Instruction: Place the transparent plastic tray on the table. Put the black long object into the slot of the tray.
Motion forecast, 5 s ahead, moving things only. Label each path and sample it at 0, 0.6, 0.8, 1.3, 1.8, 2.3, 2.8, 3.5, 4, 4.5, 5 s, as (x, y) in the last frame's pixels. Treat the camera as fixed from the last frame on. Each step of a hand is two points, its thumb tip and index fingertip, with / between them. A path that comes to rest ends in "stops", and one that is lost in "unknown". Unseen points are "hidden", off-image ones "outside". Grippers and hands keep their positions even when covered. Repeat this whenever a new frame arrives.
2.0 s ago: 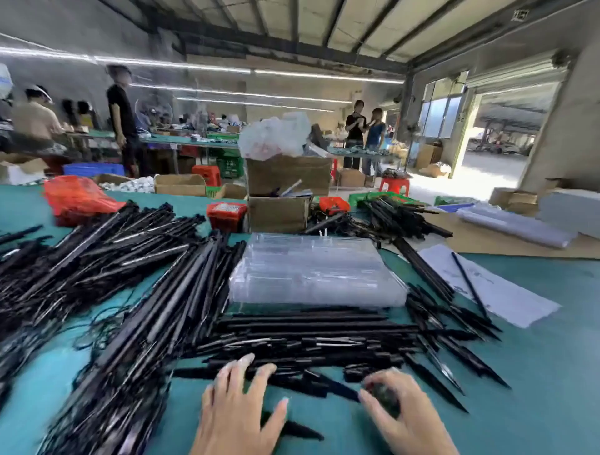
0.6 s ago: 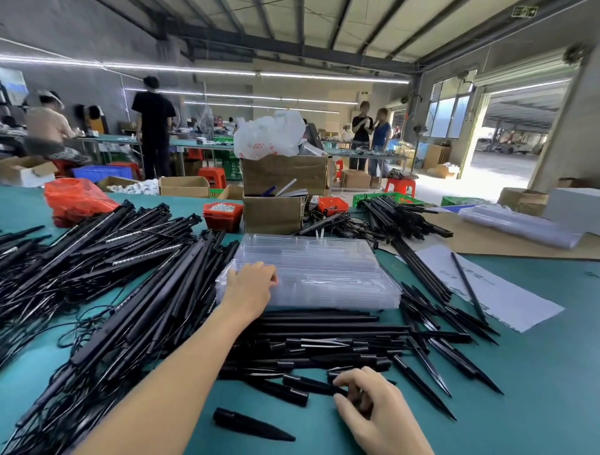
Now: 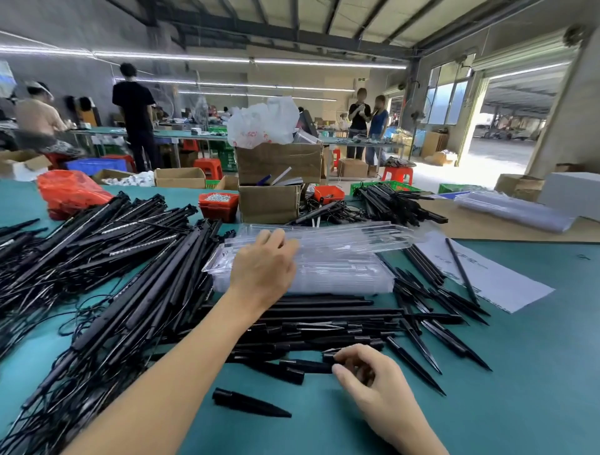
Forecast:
transparent plastic tray: (314, 244) (347, 392) (331, 388) (323, 399) (327, 417) (317, 428) (314, 447) outside outside (308, 447) (312, 449)
long black rod: hidden hidden hidden hidden hidden hidden hidden hidden hidden (297, 306) (309, 302)
black pointed stake: (251, 403) (251, 403) (251, 403) (251, 403) (251, 403) (251, 403) (264, 401) hidden hidden hidden hidden
left hand: (282, 260)/(283, 257) outside (209, 325)/(215, 338) (209, 338)/(206, 330) (207, 340)/(214, 358) (236, 361)/(252, 363) (260, 354)/(248, 356) (241, 349)/(252, 340) (277, 388)/(269, 343) (292, 454)/(278, 365) outside/(267, 390)
right hand: (333, 371)/(332, 370) (463, 341)/(422, 332) (479, 357)/(435, 319) (435, 391)/(431, 392) (415, 334)/(431, 330) (398, 360)/(427, 355) (388, 368)/(401, 347) (351, 383)/(366, 386) (362, 349)/(364, 349) (390, 331)/(376, 297) (383, 307)/(382, 306)

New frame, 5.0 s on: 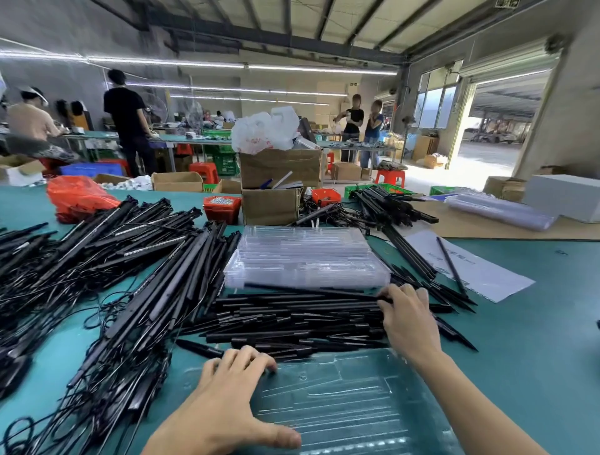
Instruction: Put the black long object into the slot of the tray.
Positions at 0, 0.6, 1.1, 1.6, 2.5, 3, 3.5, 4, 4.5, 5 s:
transparent plastic tray: (323, 417) (307, 444) (311, 446) outside (312, 443) (312, 440) (315, 432) (312, 430) stops
long black rod: (317, 292) (323, 281) (323, 290) (291, 369) (337, 418) (330, 402) outside outside stops
left hand: (301, 441)/(281, 370) (258, 402)/(229, 346) (263, 365)/(238, 327) (291, 417)/(254, 356) (257, 409)/(258, 410) (256, 407)/(259, 402) (262, 437)/(258, 418) (261, 387)/(252, 391) (281, 324)/(279, 327) (283, 330)/(278, 308)
right hand: (382, 297)/(381, 296) (371, 346)/(373, 351) (377, 346)/(377, 349) (376, 378)/(375, 372) (394, 348)/(395, 369) (415, 316)/(401, 343) (403, 327)/(401, 351) (401, 345)/(415, 340) stops

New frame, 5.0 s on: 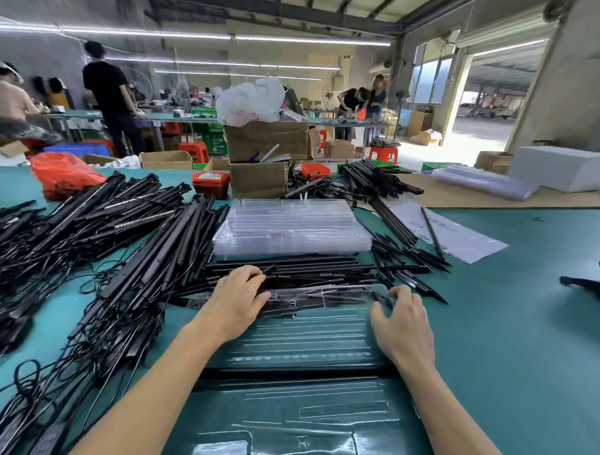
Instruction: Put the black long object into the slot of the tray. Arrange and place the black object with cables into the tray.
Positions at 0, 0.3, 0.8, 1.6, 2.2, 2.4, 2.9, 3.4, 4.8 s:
transparent plastic tray: (295, 375) (294, 376) (295, 375) (278, 365) (270, 354) (271, 353) (284, 354) (285, 364) (288, 364)
black pointed stake: hidden hidden (268, 260) (302, 390) (324, 381) (329, 382) (344, 392) stops
left hand: (268, 290)/(265, 271) (274, 293)/(270, 272) (271, 284)/(276, 265) (302, 383)/(309, 370) (319, 386)/(329, 370) (317, 387)/(334, 368) (258, 323)/(257, 309) (225, 311)/(212, 304) (180, 266)/(184, 277)
right hand: (377, 301)/(387, 295) (376, 301)/(387, 295) (376, 301)/(387, 296) (368, 291)/(381, 284) (357, 303)/(378, 297) (363, 306)/(378, 297) (382, 326)/(383, 298) (375, 309)/(399, 286) (340, 318)/(341, 300)

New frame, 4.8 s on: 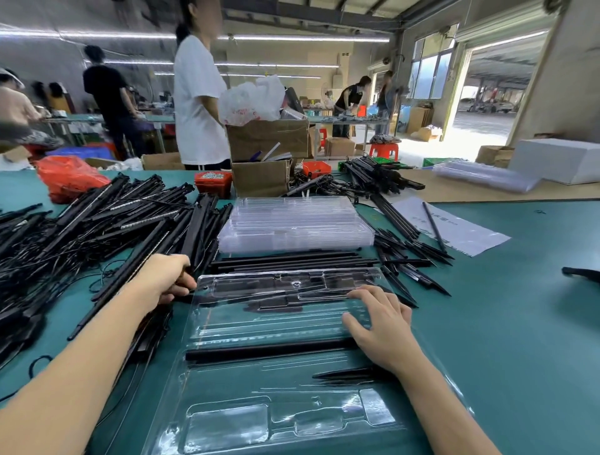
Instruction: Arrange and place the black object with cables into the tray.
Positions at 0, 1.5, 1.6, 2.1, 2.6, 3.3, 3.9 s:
transparent plastic tray: (295, 355) (302, 366) stops
black light bars with cable: (190, 249) (368, 297) (368, 297) (380, 278) (395, 269) (379, 283) (408, 268)
left hand: (187, 263)/(191, 274) (315, 321)/(306, 312) (286, 322)/(275, 302) (220, 311)/(223, 313) (132, 376)/(133, 390) (205, 252)/(226, 249) (226, 354)/(214, 362)
right hand: (345, 311)/(345, 294) (388, 275)/(366, 290) (396, 271)/(373, 286) (415, 267)/(388, 275) (434, 268)/(406, 269) (390, 275)/(370, 266) (431, 267)/(407, 258)

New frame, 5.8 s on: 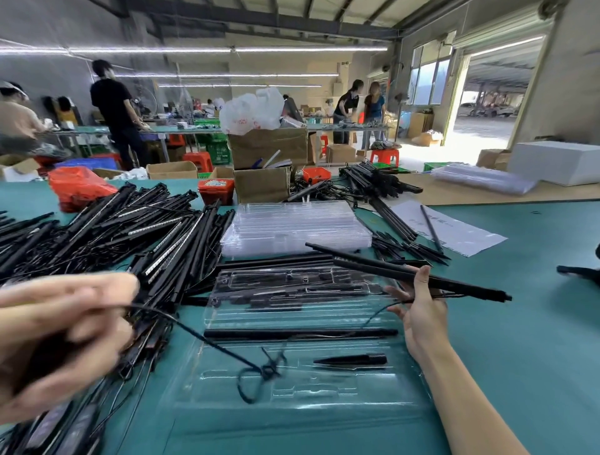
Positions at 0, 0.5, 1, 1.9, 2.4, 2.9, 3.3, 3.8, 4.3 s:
black light bars with cable: (409, 276) (405, 275) (393, 278) (350, 292) (330, 295) (332, 297) (342, 300) (337, 302) (321, 308)
right hand: (422, 265)/(402, 268) (421, 264)/(412, 284) (414, 264)/(399, 283) (364, 269)/(377, 283) (332, 276)/(332, 304) (274, 333)/(263, 321) (248, 299)/(234, 324) (239, 337)/(235, 348) (237, 322)/(216, 336)

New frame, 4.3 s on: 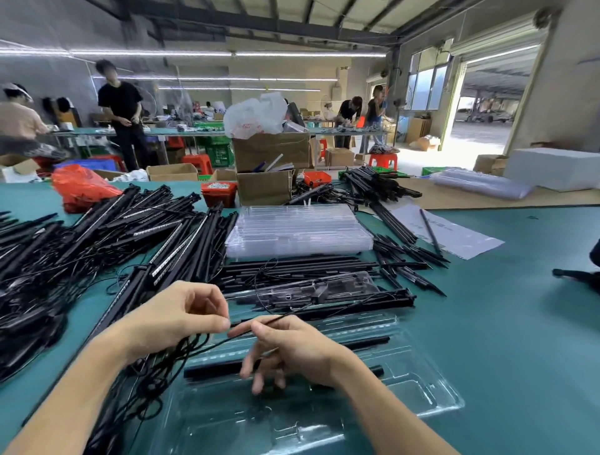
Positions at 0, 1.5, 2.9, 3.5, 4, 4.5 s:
left hand: (234, 329)/(225, 325) (232, 341)/(224, 358) unknown
right hand: (247, 320)/(227, 333) (256, 304)/(245, 327) unknown

